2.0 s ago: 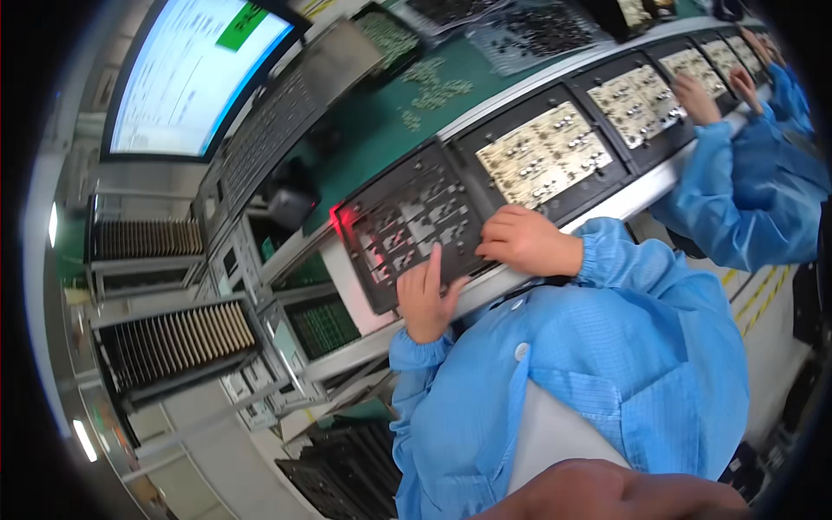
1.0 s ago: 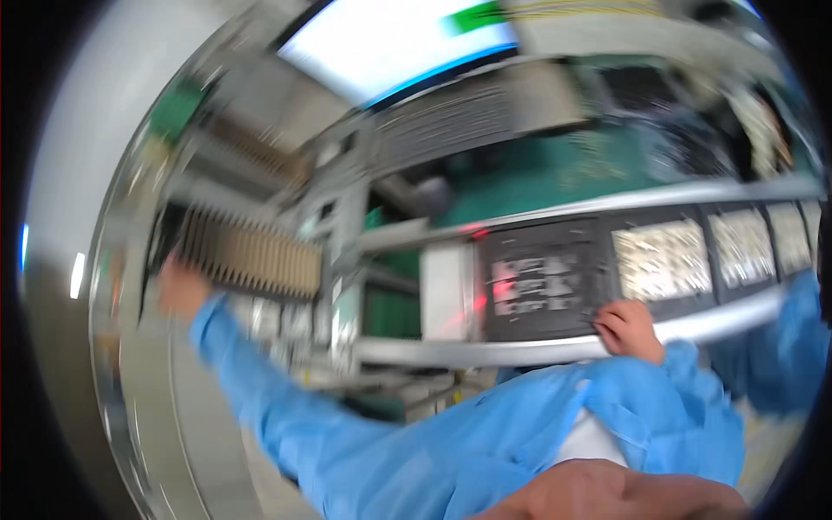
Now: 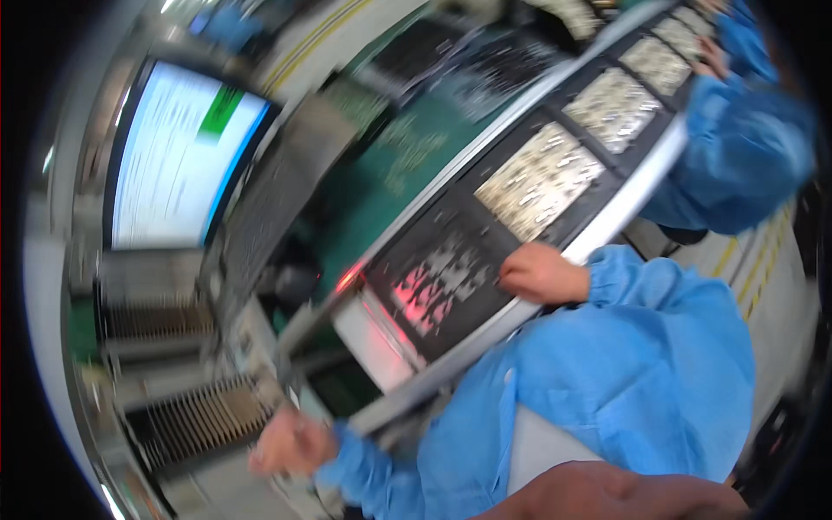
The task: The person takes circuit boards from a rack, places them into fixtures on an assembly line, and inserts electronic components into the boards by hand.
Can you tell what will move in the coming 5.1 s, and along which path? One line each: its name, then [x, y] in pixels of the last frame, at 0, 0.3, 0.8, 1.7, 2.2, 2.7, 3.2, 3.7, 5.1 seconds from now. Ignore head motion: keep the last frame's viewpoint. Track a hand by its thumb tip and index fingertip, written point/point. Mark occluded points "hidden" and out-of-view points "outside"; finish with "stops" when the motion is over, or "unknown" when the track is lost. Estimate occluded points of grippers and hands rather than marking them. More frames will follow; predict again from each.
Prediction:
cream circuit board panel: [269, 394] [338, 335] [324, 327] [434, 275] [447, 261] [445, 267] [460, 273] stops
left hand: [277, 408]/[284, 418] [382, 349]/[381, 337] [361, 322]/[363, 318] [485, 303]/[488, 288] [419, 335]/[413, 327] [445, 336]/[432, 319] [436, 322]/[427, 310] [399, 308]/[384, 293] [435, 161]/[431, 142]
right hand: [512, 288]/[509, 283] [513, 279]/[510, 277] [517, 278]/[513, 276] [489, 257]/[472, 236] [496, 237]/[483, 219] [499, 244]/[484, 228] [499, 283]/[501, 274] [488, 226]/[485, 220] [466, 103]/[465, 97]

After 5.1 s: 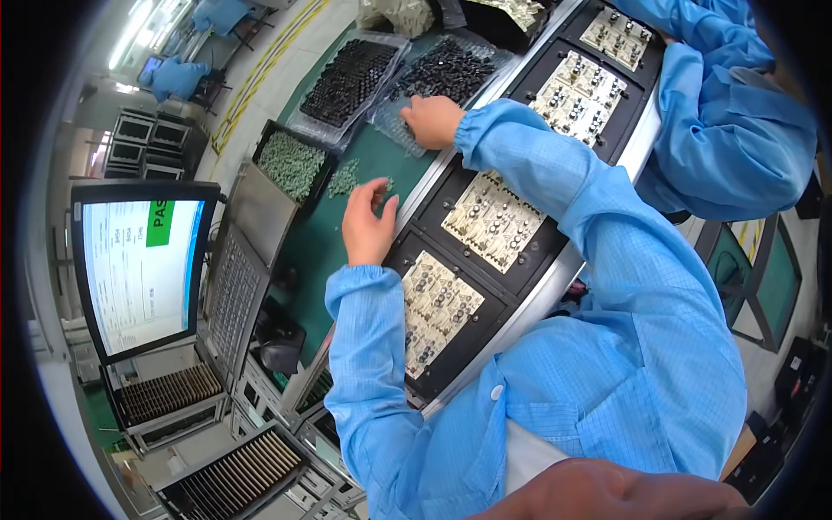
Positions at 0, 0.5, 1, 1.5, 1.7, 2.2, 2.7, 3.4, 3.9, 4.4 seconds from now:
small black capacitor: hidden [439, 104] [509, 163] [523, 148] [522, 150] [521, 153] hidden hidden hidden hidden
small black capacitor: hidden hidden [433, 128] [461, 196] [465, 194] [473, 196] [504, 211] [544, 160] stops
left hand: [393, 201]/[384, 181] [421, 133]/[425, 117] [428, 136]/[428, 129] [451, 196]/[463, 185] [455, 194]/[466, 182] [461, 196]/[470, 187] [494, 214]/[494, 205] [496, 220]/[507, 219] [504, 227]/[506, 223] [510, 219]/[508, 212]
right hand: [415, 126]/[414, 119] [447, 95]/[436, 102] [521, 162]/[511, 156] [532, 151]/[529, 141] [531, 151]/[530, 142] [532, 151]/[528, 144] [524, 210]/[514, 190] [555, 162]/[551, 151] [554, 161]/[552, 152] [549, 164]/[542, 155]

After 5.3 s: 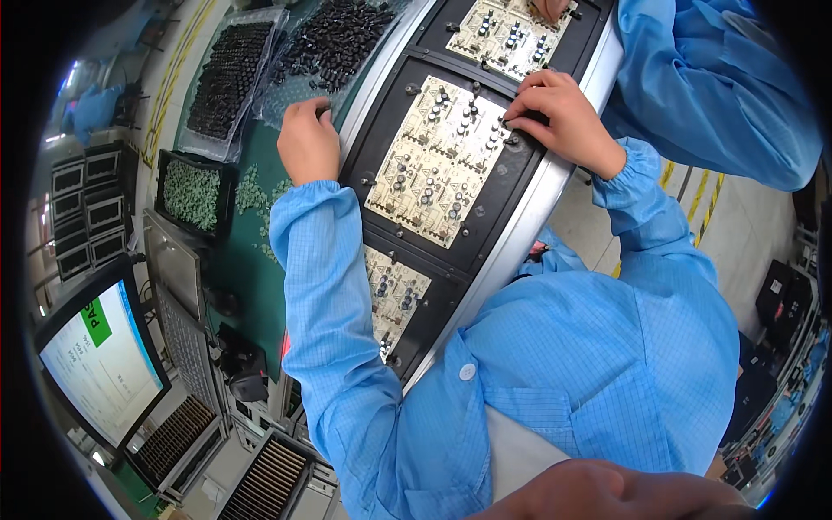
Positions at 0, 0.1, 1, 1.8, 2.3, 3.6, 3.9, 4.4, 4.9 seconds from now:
small black capacitor: [321, 113] [321, 113] [427, 168] [414, 153] [413, 156] hidden hidden hidden hidden
small black capacitor: hidden hidden hidden [383, 157] hidden [399, 152] [464, 137] [488, 144] [475, 182]
small black capacitor: hidden hidden hidden hidden hidden hidden hidden [466, 152] [447, 151]
left hand: [324, 111]/[325, 102] [323, 113]/[323, 103] [412, 166]/[406, 154] [382, 166]/[378, 153] unknown
right hand: [517, 122]/[514, 114] [516, 123]/[513, 116] [440, 188]/[425, 160] [424, 153]/[419, 145] [423, 150]/[419, 145] [415, 141]/[401, 146] [468, 124]/[440, 124] [495, 146]/[477, 135] [487, 181]/[483, 170]

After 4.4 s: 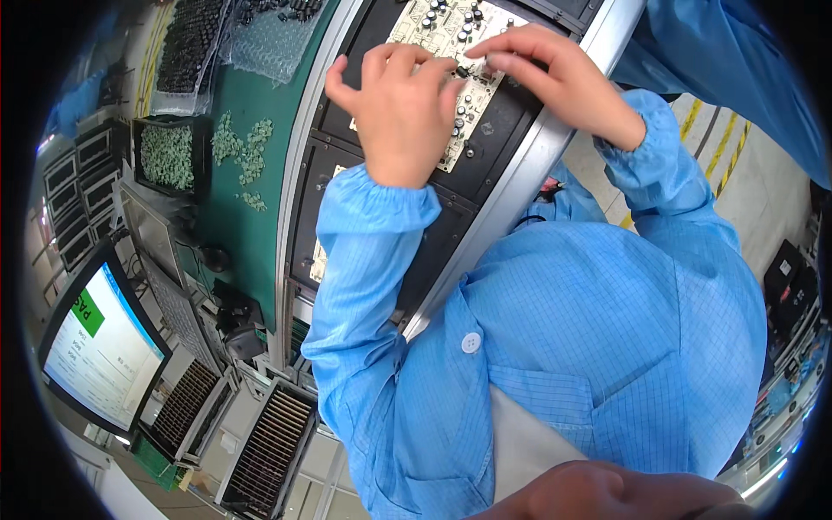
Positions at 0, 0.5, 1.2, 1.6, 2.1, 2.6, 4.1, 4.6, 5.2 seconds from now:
small black capacitor: [487, 61] [474, 105] [471, 100] hidden hidden hidden hidden hidden hidden
small black capacitor: [462, 71] [438, 70] [438, 93] [460, 97] [445, 73] [444, 73] hidden hidden hidden
small black capacitor: hidden hidden hidden hidden hidden hidden hidden [322, 1] [309, 111]
left hand: [452, 80]/[448, 72] [439, 78]/[434, 71] [437, 102]/[430, 90] [457, 170]/[446, 152] [456, 221]/[456, 210] [456, 226]/[454, 214] [270, 199]/[267, 190] [330, 256]/[323, 254] [350, 229]/[347, 229]
right hand: [496, 63]/[474, 51] [488, 104]/[483, 92] [492, 102]/[478, 91] [473, 107]/[457, 96] [461, 70]/[454, 63] [458, 71]/[454, 65] [302, 21]/[302, 8] [323, 12]/[325, 1] [314, 112]/[301, 115]

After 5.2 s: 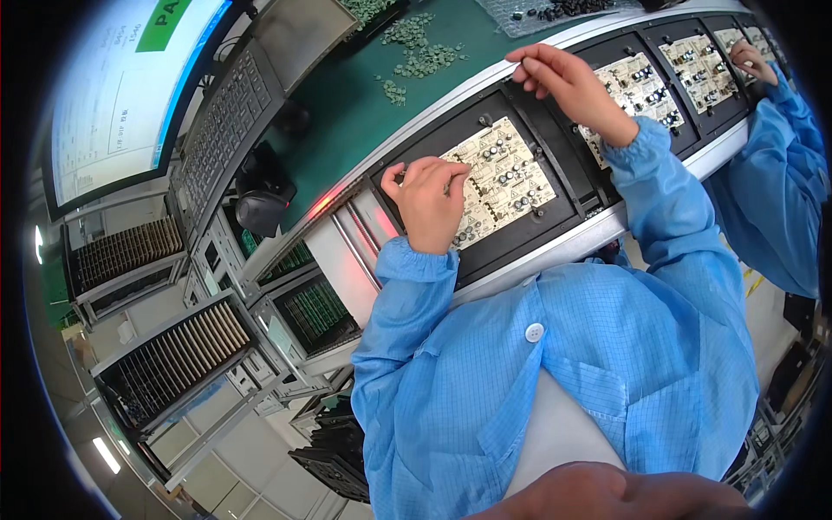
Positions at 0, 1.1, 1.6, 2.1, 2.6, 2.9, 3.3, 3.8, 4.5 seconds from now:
small black capacitor: [519, 61] [511, 141] [513, 144] hidden hidden hidden hidden hidden hidden
small green disc component: hidden hidden [374, 98] [413, 133] [483, 187] [492, 189] [500, 189] hidden hidden
left hand: [465, 173]/[464, 171] [388, 104]/[381, 103] [373, 103]/[368, 97] [411, 138]/[405, 133] [477, 192]/[477, 189] [483, 196]/[486, 193] [488, 192]/[495, 189] [391, 103]/[381, 100] [373, 98]/[372, 94]
right hand: [526, 64]/[506, 59] [523, 146]/[522, 136] [522, 146]/[525, 139] [513, 98]/[518, 92] [509, 68]/[510, 58] [538, 103]/[533, 93] [546, 138]/[541, 125] [549, 163]/[551, 155] [554, 160]/[552, 154]

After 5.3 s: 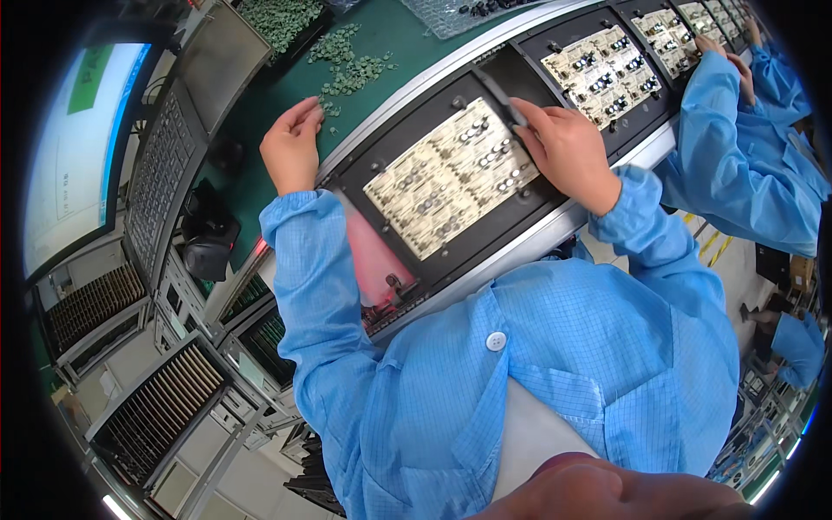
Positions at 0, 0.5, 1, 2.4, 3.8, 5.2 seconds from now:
small green disc component: [320, 104] [422, 159] [480, 207] [489, 205] hidden hidden
left hand: [314, 113]/[313, 102] [415, 169]/[413, 165] [473, 211]/[479, 210] [475, 208]/[488, 206] [324, 139]/[308, 119] [362, 200]/[365, 183]
right hand: [521, 123]/[518, 97] [469, 5]/outside [512, 124]/[503, 110] [537, 172]/[537, 165] outside [518, 102]/[507, 94]

